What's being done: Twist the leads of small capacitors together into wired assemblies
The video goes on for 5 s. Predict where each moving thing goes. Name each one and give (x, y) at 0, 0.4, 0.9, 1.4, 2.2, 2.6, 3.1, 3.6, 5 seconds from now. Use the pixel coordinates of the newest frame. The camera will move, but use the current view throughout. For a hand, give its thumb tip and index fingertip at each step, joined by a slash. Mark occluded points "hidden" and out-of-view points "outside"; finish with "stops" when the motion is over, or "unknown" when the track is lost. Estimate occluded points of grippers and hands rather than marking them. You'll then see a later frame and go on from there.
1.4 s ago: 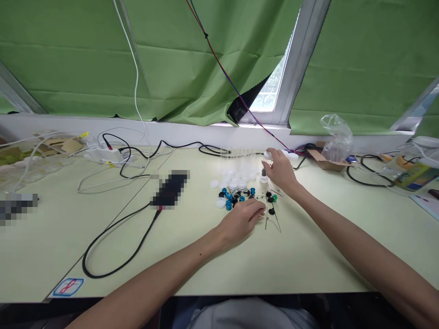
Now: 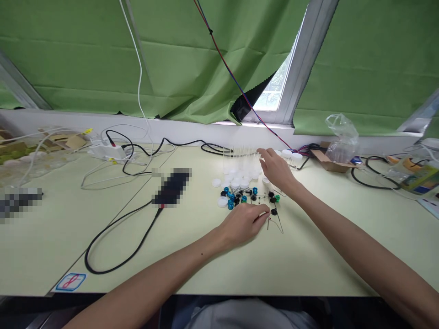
empty clear plastic vial: hidden hidden (263, 170) (257, 183) (230, 180) (210, 172) (210, 173) hidden (214, 178)
left hand: (268, 214)/(269, 220) (268, 215)/(271, 215) (261, 204)/(264, 199) (258, 198)/(254, 184) (244, 178)/(239, 177) (220, 175)/(218, 173) (224, 174)/(215, 168) (236, 180)/(235, 173) (254, 199)/(252, 192)
right hand: (263, 160)/(257, 152) (263, 160)/(257, 154) (272, 154)/(266, 146) (263, 170)/(262, 166) (259, 190)/(252, 187) (260, 192)/(251, 190) (258, 193)/(253, 190) (258, 193)/(252, 191) (253, 192)/(252, 192)

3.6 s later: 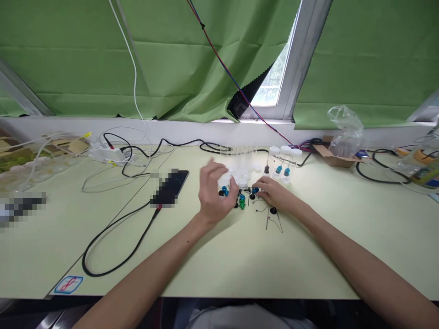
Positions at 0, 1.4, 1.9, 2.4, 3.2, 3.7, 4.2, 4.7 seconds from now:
blue capacitor: (255, 190) (248, 188) (248, 187) (246, 186) (245, 187) (245, 187) (242, 185) (239, 185)
left hand: (232, 179)/(230, 172) (253, 198)/(250, 191) (252, 193)/(251, 191) (249, 191)/(250, 184) (249, 192)/(249, 187) (249, 192)/(248, 186) (245, 190)/(245, 185) (241, 189)/(243, 185)
right hand: (257, 191)/(251, 190) (251, 190)/(249, 190) (250, 191)/(250, 189) (256, 186)/(254, 186) (265, 195)/(256, 196) (265, 193)/(257, 195) (268, 186)/(256, 187) (269, 179)/(257, 180)

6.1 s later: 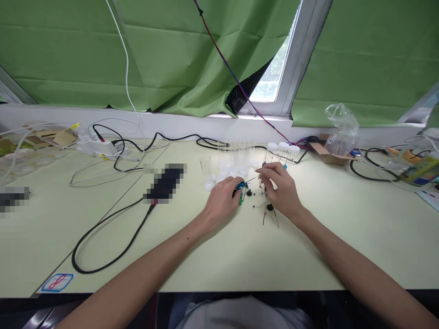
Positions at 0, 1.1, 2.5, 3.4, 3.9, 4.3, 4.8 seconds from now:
blue capacitor: (242, 185) (250, 192) (251, 191) (251, 192) (243, 181) (247, 183) (249, 187)
thin metal lead: (253, 178) (257, 183) (255, 181) (253, 181) (244, 166) (249, 168) (256, 171)
left hand: (239, 189)/(245, 184) (254, 197)/(254, 192) (257, 197)/(254, 191) (258, 199)/(255, 192) (250, 187)/(246, 180) (251, 190)/(249, 183) (252, 193)/(252, 184)
right hand: (266, 175)/(255, 174) (266, 173)/(260, 171) (263, 175)/(257, 164) (262, 178)/(253, 163) (265, 174)/(262, 169) (264, 182)/(263, 185) (262, 185)/(263, 187)

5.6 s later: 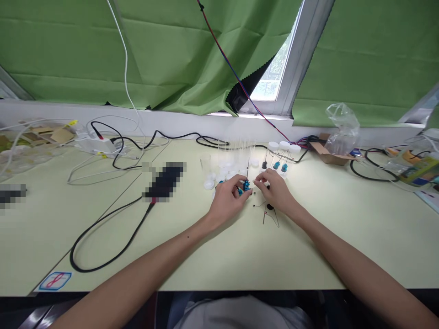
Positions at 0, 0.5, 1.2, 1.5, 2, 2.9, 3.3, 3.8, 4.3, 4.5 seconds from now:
blue capacitor: (246, 186) (246, 187) (249, 192) (249, 193) (249, 193) (249, 193) (246, 187) (241, 180) stops
thin metal lead: (248, 170) (247, 170) hidden hidden hidden hidden (244, 173) (239, 166) stops
left hand: (251, 191)/(249, 185) (251, 191)/(250, 186) (255, 198)/(253, 194) (256, 199)/(252, 197) (256, 201)/(251, 199) (258, 198)/(253, 196) (257, 193)/(248, 190) (251, 184)/(242, 181) stops
right hand: (256, 181)/(256, 184) (254, 180)/(255, 186) (252, 184)/(253, 191) (252, 186)/(253, 193) (250, 188)/(252, 195) (252, 186)/(253, 193) (257, 180)/(255, 187) (267, 173)/(267, 175) (277, 175)/(275, 179) (279, 183)/(279, 186)

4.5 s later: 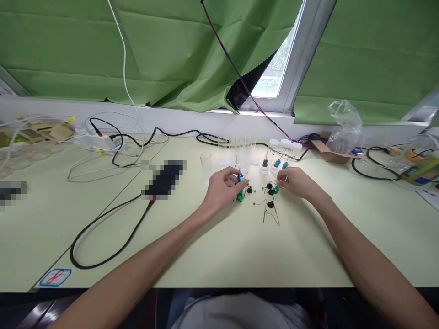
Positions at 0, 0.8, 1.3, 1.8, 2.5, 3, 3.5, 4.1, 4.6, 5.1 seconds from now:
blue capacitor: (240, 176) (243, 180) (243, 180) (243, 182) (244, 183) (245, 185) (249, 189) stops
thin metal lead: (239, 163) (241, 166) (241, 167) (242, 167) (243, 168) (246, 170) (250, 173) stops
thin metal lead: hidden hidden (269, 172) (257, 170) (257, 178) (256, 182) stops
left hand: (250, 181)/(242, 178) (253, 184)/(244, 181) (252, 185)/(245, 183) (251, 185)/(244, 181) (251, 187)/(245, 185) (252, 190)/(248, 186) (255, 194)/(251, 189) stops
right hand: (280, 181)/(280, 185) (281, 185)/(280, 189) (273, 174)/(275, 178) (262, 175)/(260, 173) (265, 166)/(265, 173) (264, 174)/(261, 171) (264, 174)/(261, 172) (262, 174)/(260, 172) (263, 175)/(259, 173) (262, 176)/(257, 175)

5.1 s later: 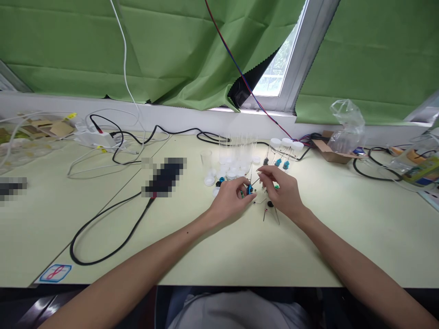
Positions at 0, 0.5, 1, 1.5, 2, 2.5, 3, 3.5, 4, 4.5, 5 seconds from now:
right hand: (263, 175)/(258, 174) (261, 180)/(255, 178) (258, 183)/(254, 182) (255, 181)/(253, 186) (253, 183)/(250, 188) (251, 185)/(251, 187) (249, 188)/(254, 189) (248, 189)/(252, 191) (249, 189)/(254, 195) (251, 187)/(255, 195) (255, 180)/(259, 192)

